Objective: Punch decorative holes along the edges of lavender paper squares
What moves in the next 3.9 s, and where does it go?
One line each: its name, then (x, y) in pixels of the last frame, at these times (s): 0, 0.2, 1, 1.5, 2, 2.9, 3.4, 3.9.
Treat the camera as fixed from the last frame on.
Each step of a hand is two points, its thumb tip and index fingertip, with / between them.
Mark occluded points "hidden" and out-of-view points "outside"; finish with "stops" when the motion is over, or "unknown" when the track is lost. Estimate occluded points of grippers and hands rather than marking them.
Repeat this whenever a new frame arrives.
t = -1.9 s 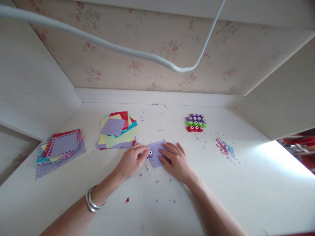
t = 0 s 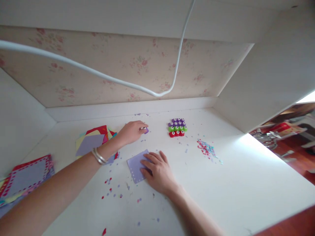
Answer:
purple craft punch: (145, 130) (164, 120) (170, 121) stops
left hand: (146, 130)/(149, 129) (165, 119)/(167, 118) (146, 128)/(150, 127) (105, 182)/(111, 178) (104, 188)/(112, 184) (112, 175)/(119, 171) (141, 178)/(142, 160) (140, 182)/(141, 163)
right hand: (143, 169)/(140, 163) (143, 169)/(140, 162) (150, 157)/(146, 154) (156, 155)/(154, 159) (158, 161)/(154, 156) (163, 161)/(159, 161) (154, 134)/(150, 132) unknown

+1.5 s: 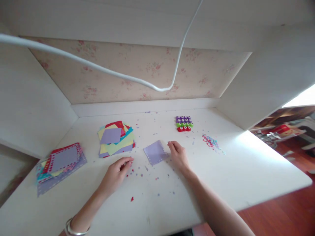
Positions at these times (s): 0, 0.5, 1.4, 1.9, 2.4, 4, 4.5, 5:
purple craft punch: (189, 118) (189, 118) (189, 118) (189, 118) (189, 118) (189, 117) (196, 120) (190, 117)
left hand: (131, 162)/(133, 161) (131, 166)/(135, 164) (138, 155)/(140, 154) (159, 160)/(158, 147) (158, 164)/(157, 150) (157, 164)/(157, 152) stops
right hand: (170, 142)/(168, 147) (171, 148)/(167, 145) (176, 147)/(173, 148) (165, 128)/(162, 126) unknown

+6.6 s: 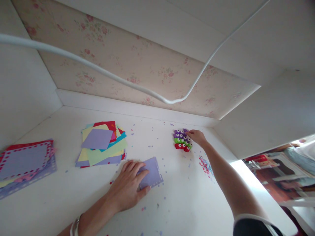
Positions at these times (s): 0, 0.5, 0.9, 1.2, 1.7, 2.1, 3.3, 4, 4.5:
purple craft punch: (176, 132) (176, 132) (176, 132) (176, 132) (176, 132) (176, 132) (176, 130) (161, 124) (145, 117)
purple craft punch: (187, 131) (188, 133) (189, 136) (187, 134) (188, 134) (188, 134) (187, 132) (171, 125) (156, 117)
cluster of colorful craft punches: (183, 140) (183, 140) (183, 140) (183, 140) (183, 140) (183, 140) (181, 138) (166, 131) (150, 124)
red craft punch: (187, 148) (187, 148) (187, 148) (187, 148) (187, 148) (187, 148) (186, 145) (170, 138) (153, 130)
left hand: (148, 187)/(150, 173) (148, 187)/(150, 173) (148, 187)/(149, 173) (148, 187)/(149, 173) (147, 186)/(150, 173) (171, 170)/(170, 155) (186, 148)/(178, 131) (169, 138)/(163, 125) (152, 131)/(147, 118)

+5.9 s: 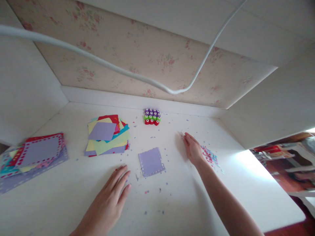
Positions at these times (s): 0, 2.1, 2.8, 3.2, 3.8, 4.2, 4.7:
lavender paper square: (151, 162) (70, 151) (65, 151) (60, 151) (69, 152) (78, 157) (97, 159)
left hand: (127, 188)/(132, 171) (69, 150)/(70, 146) (64, 150)/(64, 145) (60, 150)/(60, 145) (68, 151)/(67, 148) (77, 155)/(77, 152) (96, 157)/(97, 153)
right hand: (187, 136)/(186, 134) (191, 159)/(186, 157) (102, 170)/(106, 160) (177, 149)/(179, 146) (131, 142)/(133, 138) (158, 142)/(159, 139) (171, 139)/(173, 136)

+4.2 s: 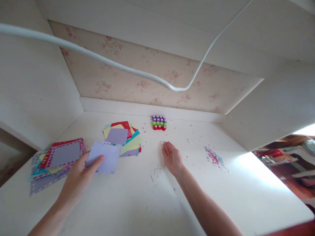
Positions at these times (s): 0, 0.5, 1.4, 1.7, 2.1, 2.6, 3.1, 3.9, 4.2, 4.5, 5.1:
lavender paper square: (104, 157) (120, 159) (145, 162) (145, 165) (143, 166) (148, 169) (153, 176) (156, 176) (161, 181) (162, 178) (164, 161)
red craft punch: (163, 128) (163, 128) (163, 128) (163, 128) (163, 128) (163, 128) (166, 133) (143, 171) (143, 167) stops
left hand: (104, 155)/(101, 154) (119, 158)/(117, 155) (140, 160)/(141, 155) (140, 162)/(142, 155) (138, 162)/(138, 157) (143, 165)/(143, 160) (140, 164)/(143, 162) (145, 174)/(148, 169) (144, 170)/(145, 164) stops
right hand: (168, 145)/(170, 142) (181, 141)/(183, 138) (182, 152)/(178, 149) (200, 138)/(200, 136) (172, 130)/(173, 129) (186, 132)/(185, 129) (167, 134)/(164, 133) (158, 176)/(158, 161) (166, 166)/(165, 162) (164, 179)/(163, 167) (168, 161)/(169, 151)

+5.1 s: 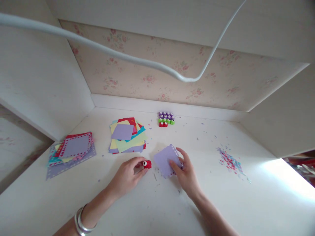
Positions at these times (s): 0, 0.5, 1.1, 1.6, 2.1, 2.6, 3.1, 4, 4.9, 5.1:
lavender paper square: (168, 161) (164, 163) (164, 163) (163, 164) (162, 165) (159, 170) (159, 171) stops
red craft punch: (147, 164) (148, 164) (148, 165) (148, 165) (148, 166) (150, 166) (150, 166) (151, 167) (147, 167) (139, 164)
left hand: (147, 169)/(147, 163) (147, 169)/(147, 163) (148, 169)/(149, 164) (148, 170)/(149, 164) (149, 170)/(149, 164) (149, 168)/(151, 164) (148, 167)/(152, 164) (153, 163)/(151, 166) (149, 163)/(147, 165) (141, 161)/(141, 163)
right hand: (172, 160)/(175, 150) (167, 165)/(164, 157) (168, 165)/(165, 158) (167, 167)/(164, 159) (166, 168)/(162, 160) (165, 172)/(161, 161) (162, 175)/(157, 165) stops

